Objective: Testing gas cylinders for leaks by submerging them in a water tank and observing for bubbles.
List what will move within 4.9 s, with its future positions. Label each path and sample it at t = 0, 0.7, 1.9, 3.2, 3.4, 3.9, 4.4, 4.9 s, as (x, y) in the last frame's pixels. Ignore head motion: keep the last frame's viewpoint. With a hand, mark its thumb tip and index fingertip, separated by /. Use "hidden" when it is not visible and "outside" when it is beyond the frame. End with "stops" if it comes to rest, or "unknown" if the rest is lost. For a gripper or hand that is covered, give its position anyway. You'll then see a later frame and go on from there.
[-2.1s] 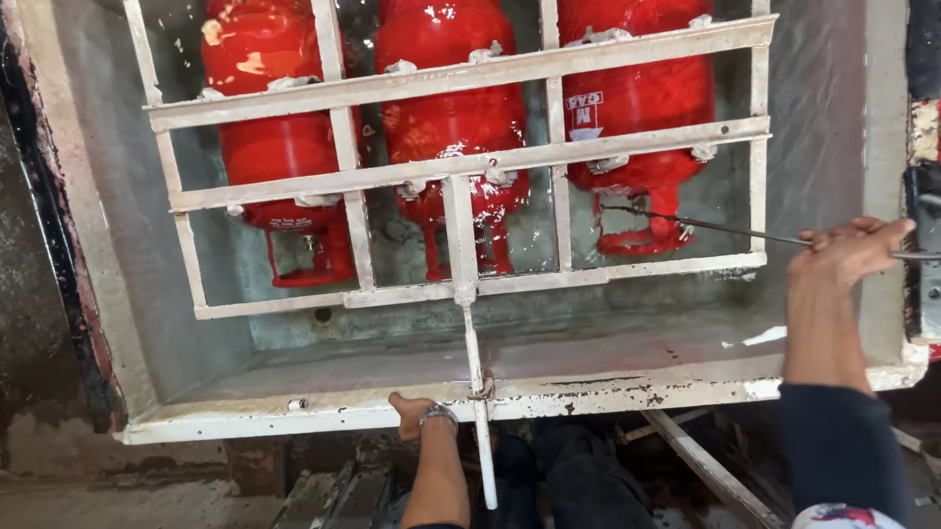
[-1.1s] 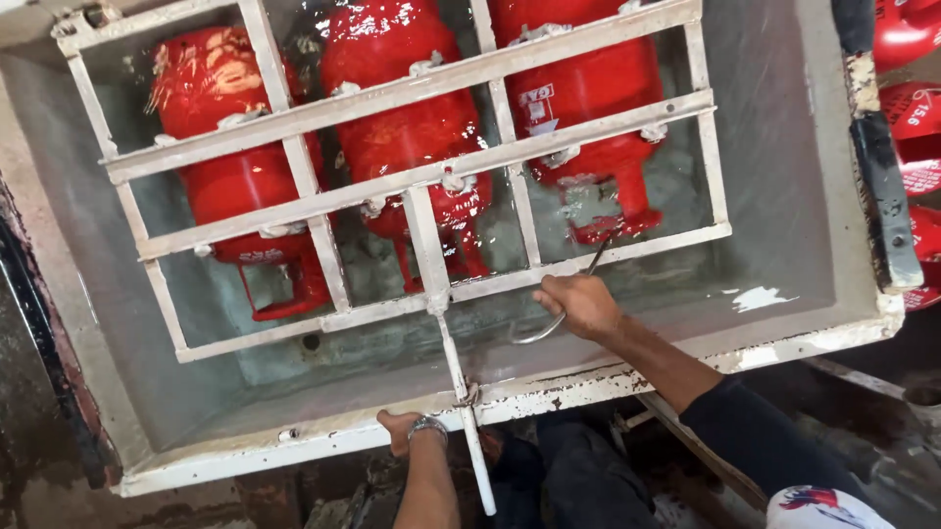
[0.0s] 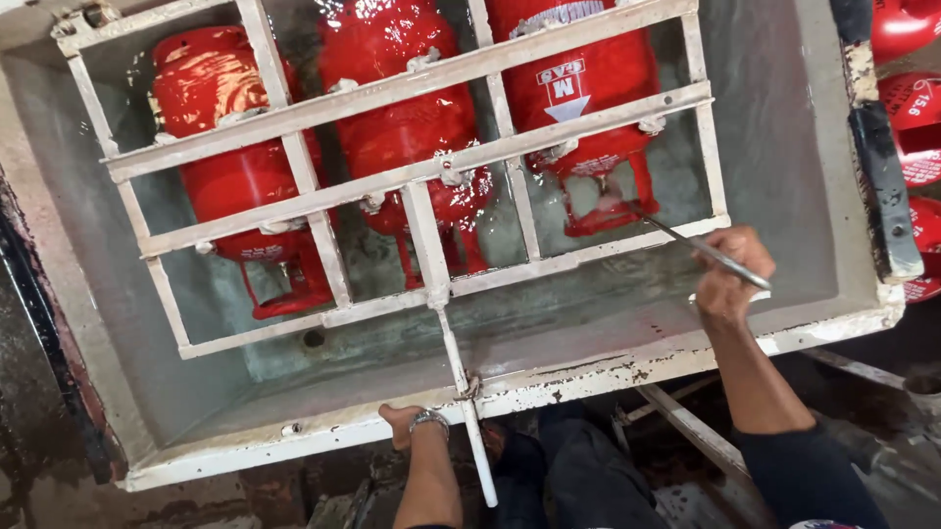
metal hook rod with loop handle: (698, 247) (602, 313) (543, 237) (371, 313) (431, 296) (321, 340) (380, 305) (407, 360)
red gas cylinder: (576, 73) (561, 55) stops
red gas cylinder: (407, 118) (407, 118) (369, 148) (404, 118) (398, 119) (390, 127) (393, 122) (384, 128)
left hand: (382, 405)/(412, 422) (391, 405)/(428, 413) (401, 404)/(436, 414) (396, 404)/(434, 409) (394, 401)/(428, 415) (401, 400)/(439, 411) (399, 400)/(433, 421) (397, 403)/(434, 418)
right hand: (736, 240)/(708, 247) (726, 341)/(712, 362) (594, 170)/(596, 209) (365, 306)/(385, 307) (416, 289)/(435, 297) (282, 356)/(306, 351) (370, 307)/(393, 310) (390, 351)/(414, 361)

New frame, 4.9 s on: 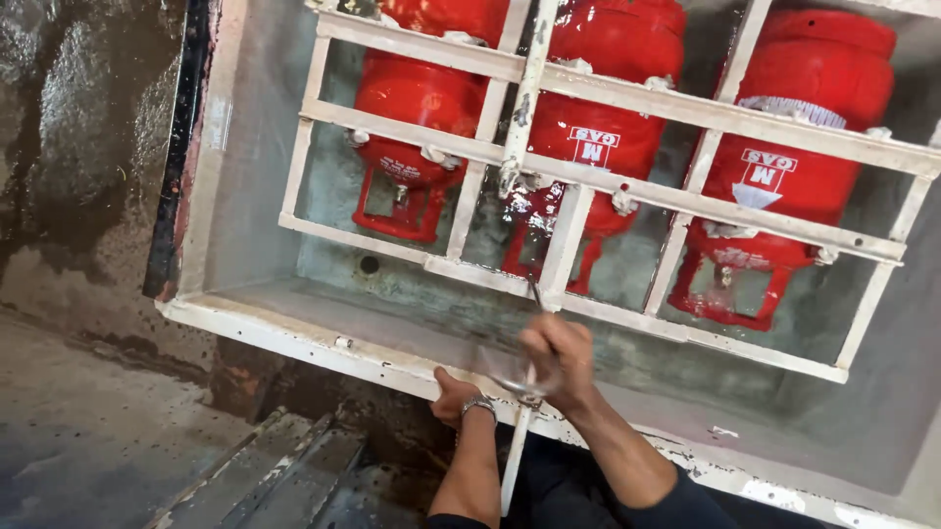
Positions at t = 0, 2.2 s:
red gas cylinder: (600, 125) (613, 110)
left hand: (438, 365)/(457, 396) (381, 406)/(370, 393)

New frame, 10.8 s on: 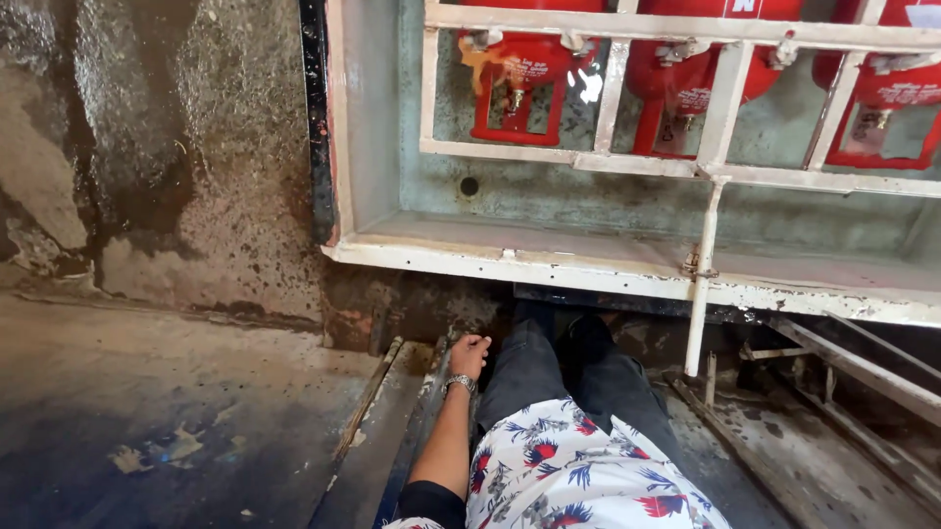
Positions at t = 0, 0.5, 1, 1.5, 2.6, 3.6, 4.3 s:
metal hook rod with loop handle: hidden hidden outside (897, 338) (804, 309) stops
white metal hold-down frame: (731, 37) (731, 37) (731, 37) (731, 37) (746, 46) (720, 20) (700, 12)
left hand: (489, 338)/(485, 341) (490, 327)/(486, 328) (500, 324)/(496, 325) (537, 347)/(530, 350) (545, 375)/(539, 376) (483, 356)/(478, 357) (456, 367)/(451, 367)

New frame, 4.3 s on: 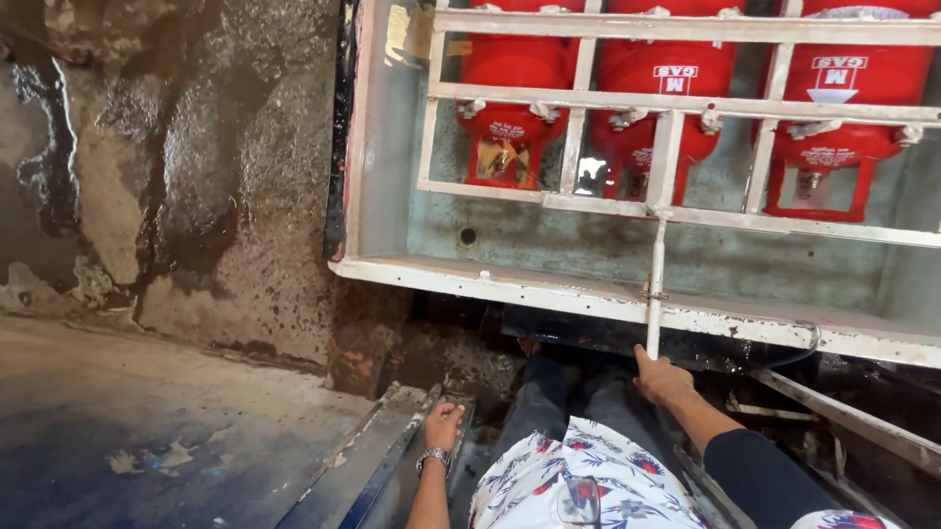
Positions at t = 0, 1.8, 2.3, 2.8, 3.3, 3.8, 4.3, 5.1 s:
white metal hold-down frame: (672, 103) hidden hidden outside stops
red gas cylinder: (850, 81) (850, 81) (850, 81) (850, 81) (850, 81) (844, 103) (890, 97) (806, 113)
red gas cylinder: (662, 81) (662, 81) (662, 81) (662, 81) (662, 81) (621, 112) (631, 112) (568, 87)
left hand: (463, 405)/(458, 406) (490, 401)/(484, 403) (493, 385)/(486, 389) (468, 390)/(461, 393) (606, 249)/(564, 212) (668, 205)/(619, 147) (631, 216)/(579, 158) (552, 184)/(491, 167)

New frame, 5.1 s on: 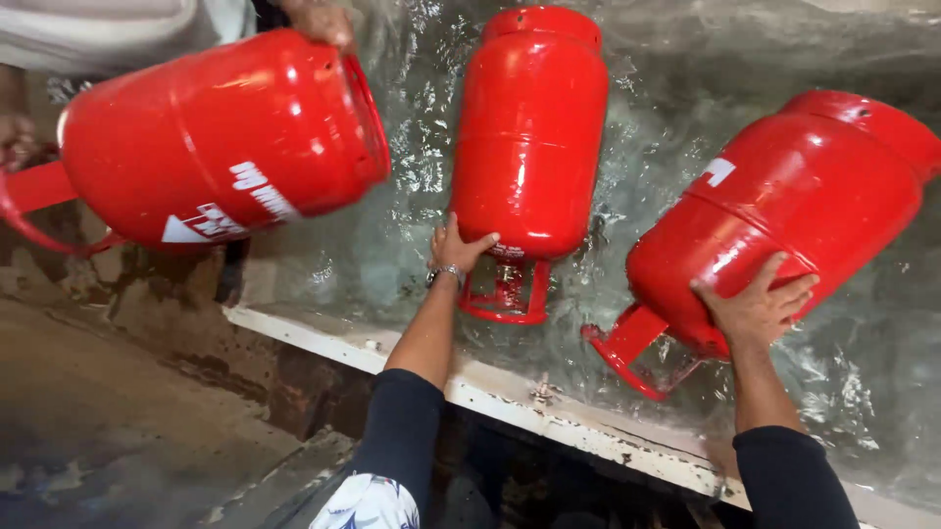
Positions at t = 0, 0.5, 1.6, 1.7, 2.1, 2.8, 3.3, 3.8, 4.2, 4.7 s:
red gas cylinder: (779, 228) (688, 220) (518, 180) (509, 179) (524, 167) stops
red gas cylinder: (529, 144) (365, 117) (365, 117) (365, 117) (365, 117) (365, 117) (365, 117) (365, 117) hidden hidden
red gas cylinder: hidden hidden (703, 230) (703, 230) (703, 230) (827, 235) (728, 215) (698, 216) (676, 237) (571, 215)
left hand: (500, 240)/(446, 208) (466, 376)/(445, 358) (467, 378)/(454, 377) (468, 381)/(456, 381) (465, 387)/(450, 382) (456, 370)/(440, 367) (461, 377)/(443, 375) (472, 364)/(449, 352) (480, 369)/(439, 333) (479, 321)/(435, 307)
right hand: (694, 282)/(792, 253) (675, 289)/(761, 265) (517, 282)/(544, 216) (520, 293)/(545, 237) (691, 398)/(721, 391) (880, 421)/(834, 389) (654, 343)/(637, 332) (529, 341)/(539, 330) (565, 401)/(587, 388) (578, 429)/(607, 430)

